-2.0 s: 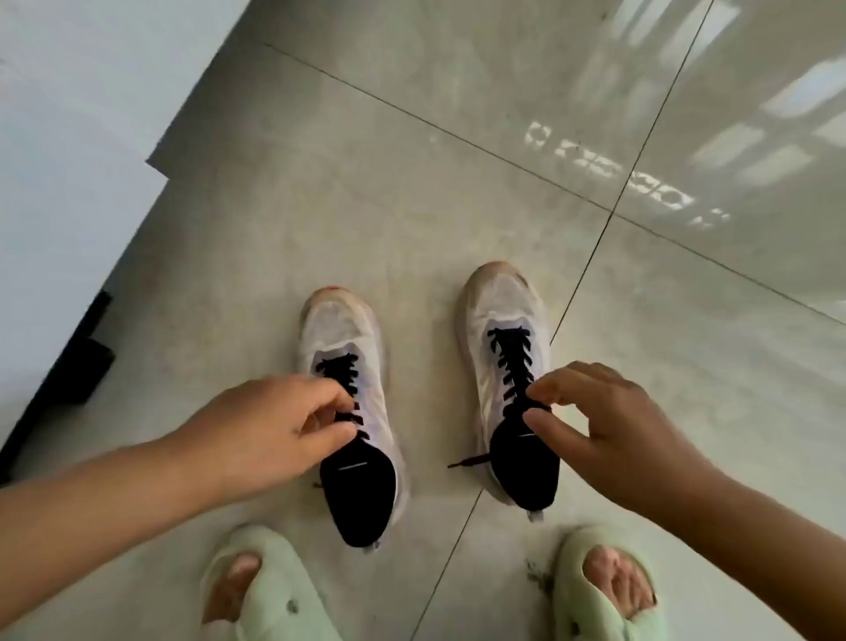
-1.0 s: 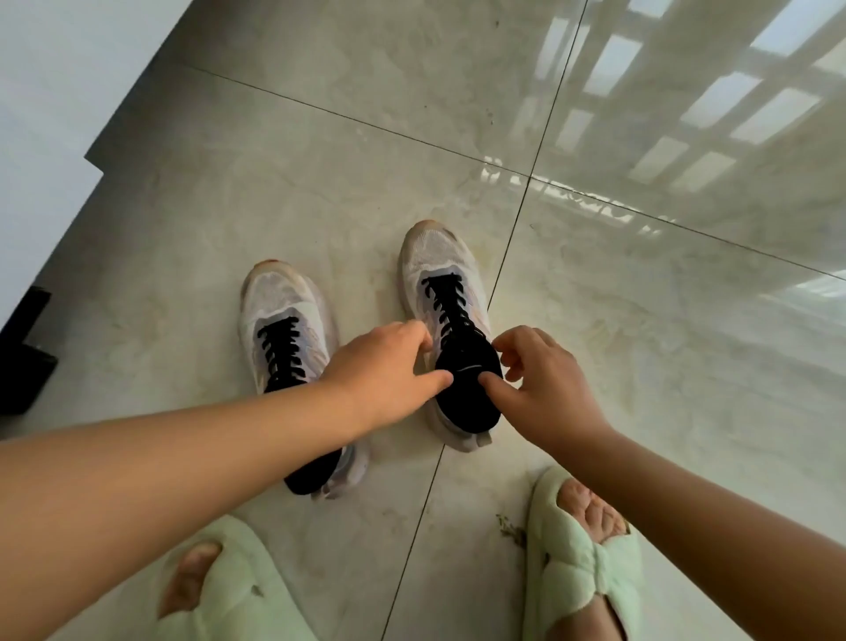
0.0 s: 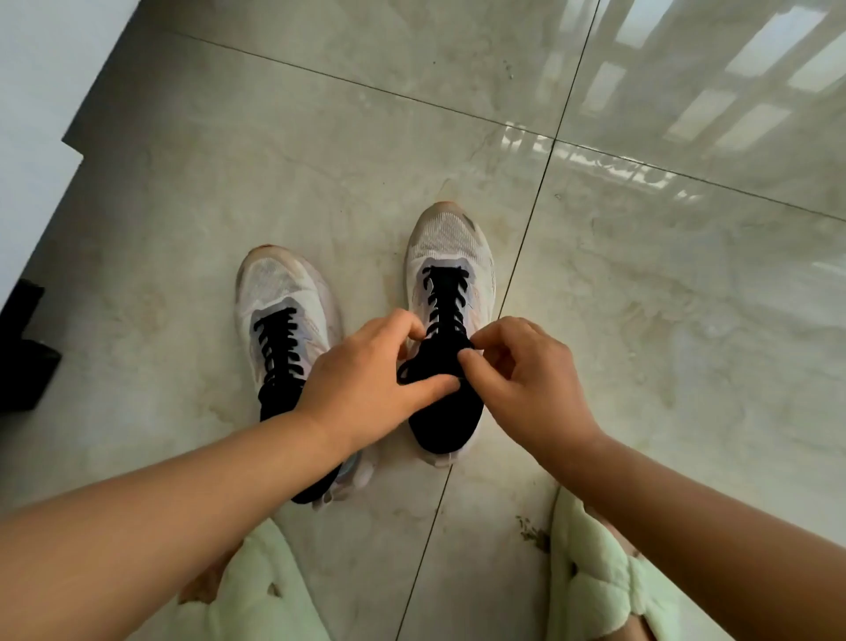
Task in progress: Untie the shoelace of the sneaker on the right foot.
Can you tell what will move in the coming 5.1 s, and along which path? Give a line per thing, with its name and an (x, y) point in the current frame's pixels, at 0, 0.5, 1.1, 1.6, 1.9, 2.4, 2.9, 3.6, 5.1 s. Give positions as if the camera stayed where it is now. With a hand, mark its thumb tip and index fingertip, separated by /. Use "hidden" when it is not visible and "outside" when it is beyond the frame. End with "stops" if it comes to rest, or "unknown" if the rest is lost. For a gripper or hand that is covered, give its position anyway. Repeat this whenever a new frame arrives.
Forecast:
black shoelace: (447, 330) (448, 329) (452, 335) (458, 336) (465, 342) (460, 339) (458, 339) (460, 338) (457, 325)
left hand: (458, 378)/(428, 340) (436, 356)/(424, 332) (427, 358)/(418, 340) (434, 360)/(419, 343) (429, 369)/(420, 346) (433, 369)/(432, 334) (429, 373)/(432, 335) (428, 371)/(432, 335) (461, 381)/(468, 352)
right hand: (464, 348)/(469, 350) (464, 342)/(470, 345) (466, 340)/(486, 360) (470, 350)/(478, 374) (523, 339)/(537, 352) (498, 363)/(500, 369) (492, 357)/(487, 361) (514, 352)/(512, 359) (476, 366)/(487, 372)

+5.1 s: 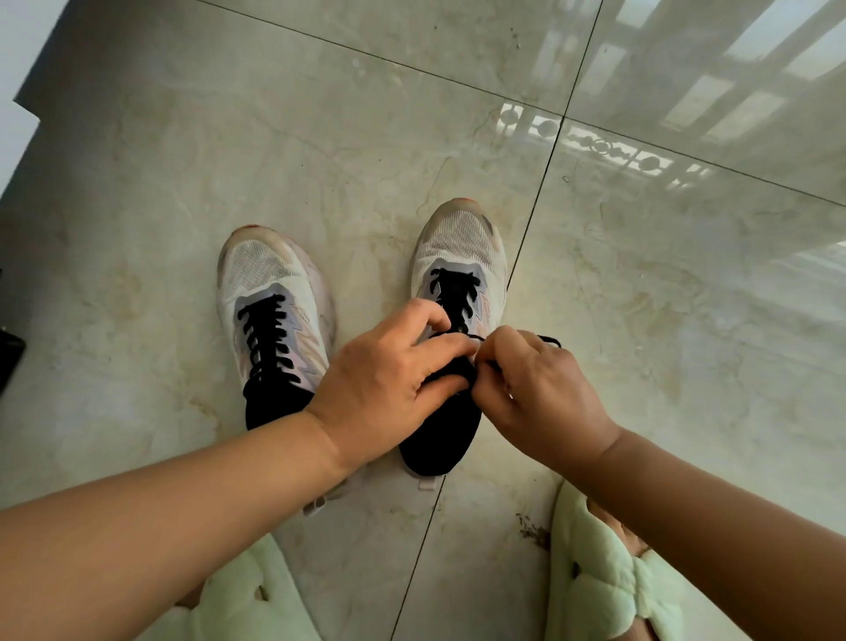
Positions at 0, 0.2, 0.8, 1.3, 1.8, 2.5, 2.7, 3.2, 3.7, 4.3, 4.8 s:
black shoelace: (459, 315) (467, 331) (463, 334) (467, 332) (465, 333) (467, 329) (467, 329) (468, 322) (465, 320) (466, 319) (472, 307)
left hand: (463, 375)/(471, 345) (456, 369)/(467, 348) (437, 321)/(421, 342) (453, 340)/(448, 347) (453, 347)/(448, 359) (430, 360)/(437, 350) (436, 352)/(427, 354) (436, 362)/(444, 346) (450, 362)/(433, 364) (440, 365)/(455, 349) (430, 341)/(450, 328)
right hand: (480, 360)/(491, 367) (506, 354)/(509, 361) (493, 376)/(511, 377) (492, 375)/(507, 374) (497, 364)/(512, 364) (500, 359)/(513, 358) (500, 359)/(517, 361) (486, 360)/(467, 342) (468, 349)/(456, 339) (468, 355)/(454, 338) (460, 349)/(444, 335)

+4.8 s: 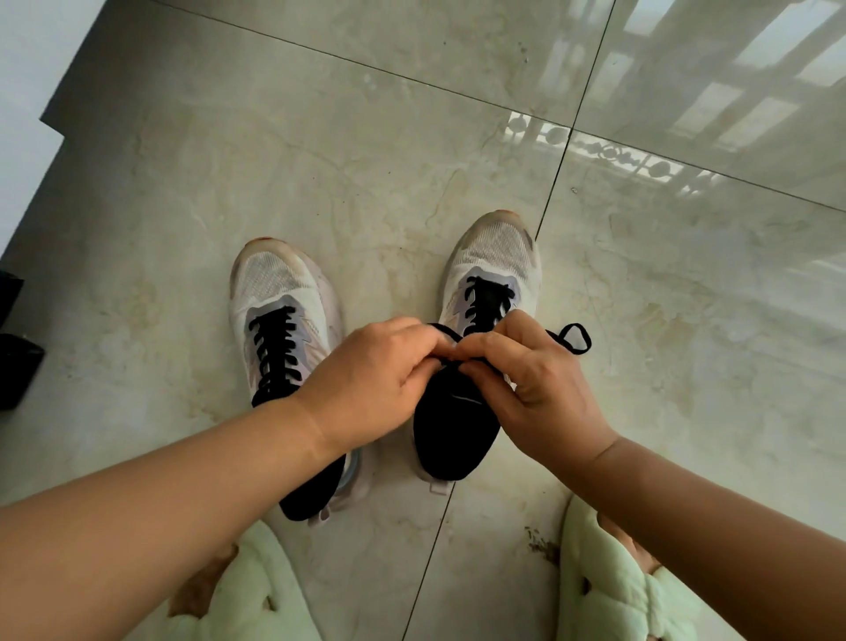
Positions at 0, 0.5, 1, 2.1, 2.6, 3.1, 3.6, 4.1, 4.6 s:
white sneaker with black lining: (476, 330) (474, 346) (476, 350) (482, 352) (478, 350) stops
black shoelace: (481, 320) (476, 330) (473, 346) (486, 334) (489, 344) stops
left hand: (439, 353)/(459, 340) (441, 370)/(438, 373) (405, 348)/(392, 367) (458, 356)/(467, 333) (448, 358)/(461, 335) (453, 352)/(463, 328) (448, 357)/(461, 330) stops
right hand: (468, 361)/(453, 347) (466, 367)/(444, 354) (483, 385)/(488, 344) (502, 348)/(501, 343) (516, 353)/(518, 348) (501, 356)/(501, 353) (511, 356)/(504, 353) (526, 365)/(529, 348) (544, 357)/(542, 357)

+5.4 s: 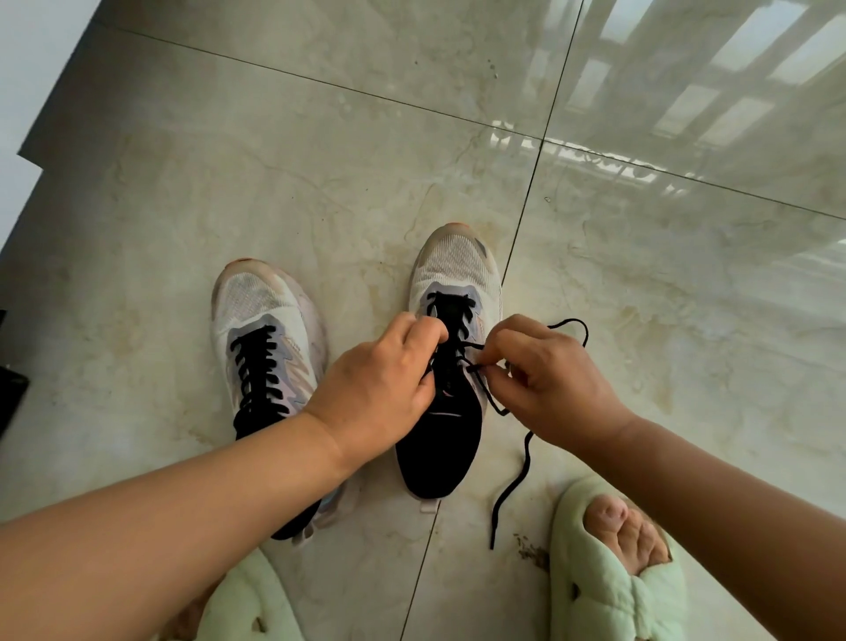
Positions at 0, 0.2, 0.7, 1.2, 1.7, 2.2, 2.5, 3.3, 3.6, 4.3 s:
black shoelace: (463, 350) (464, 350) (464, 345) (466, 354) (442, 345) (441, 342) stops
left hand: (429, 370)/(439, 338) (431, 370)/(442, 343) (435, 364)/(447, 347) (449, 367)/(443, 338) (420, 357)/(405, 349) (426, 336)/(422, 351) (427, 321)/(423, 336) (411, 363)/(413, 355) (378, 348)/(369, 351) (392, 346)/(385, 357)
right hand: (488, 368)/(486, 369) (499, 370)/(507, 372) (478, 364)/(478, 372) (502, 375)/(517, 384) (481, 344)/(491, 328) (443, 379)/(469, 366) (452, 360)/(479, 362) (459, 362)/(490, 369) stops

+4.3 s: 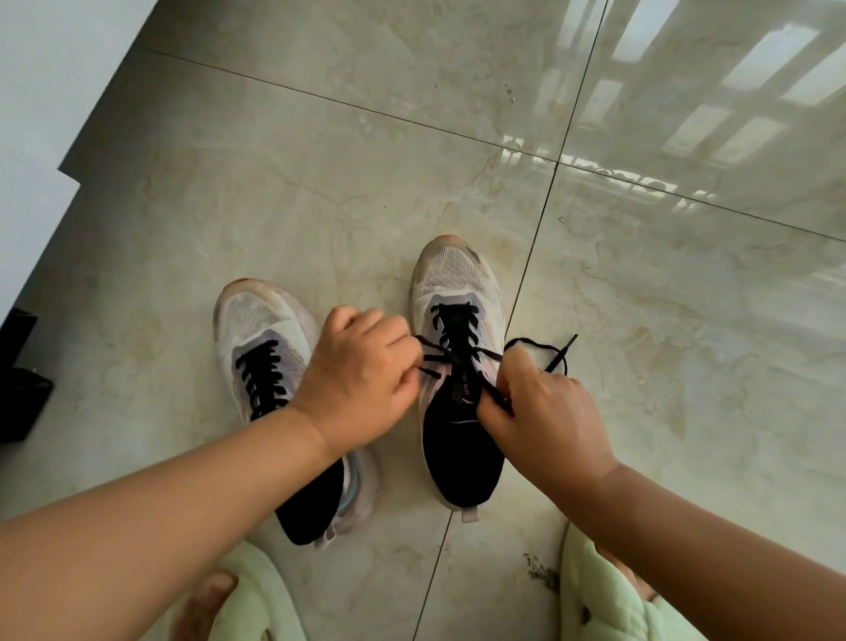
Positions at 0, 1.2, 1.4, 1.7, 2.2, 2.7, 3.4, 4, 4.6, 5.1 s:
left hand: (409, 362)/(401, 373) (417, 367)/(419, 346) (470, 392)/(452, 347) (461, 370)/(448, 340) (437, 366)/(442, 339) (434, 372)/(442, 344) (428, 376)/(440, 348) (427, 377)/(438, 347) (419, 375)/(432, 347) (419, 375)/(432, 347)
right hand: (475, 382)/(508, 390) (489, 358)/(488, 354) (494, 341)/(480, 336) (473, 348)/(470, 348) (475, 339)/(484, 343) (470, 354)/(489, 370) (482, 349)/(513, 369) (485, 369)/(478, 363) (508, 369)/(505, 358) (509, 363)/(509, 369)

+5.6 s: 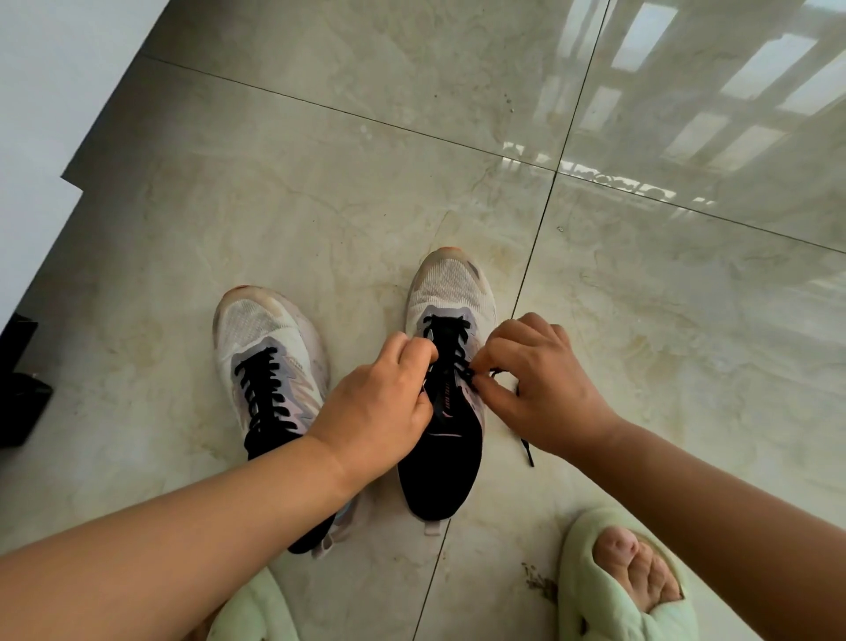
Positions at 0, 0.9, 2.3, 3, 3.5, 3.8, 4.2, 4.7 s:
left hand: (422, 384)/(431, 356) (421, 384)/(430, 356) (419, 383)/(429, 353) (423, 383)/(431, 356) (421, 384)/(431, 357) (439, 387)/(440, 361) (451, 378)/(431, 358) (442, 358)/(438, 366)
right hand: (475, 374)/(472, 371) (473, 376)/(467, 369) (487, 380)/(486, 349) (484, 377)/(494, 384) (474, 377)/(465, 378) (498, 386)/(518, 402) (489, 371)/(497, 363) (458, 391)/(488, 391)

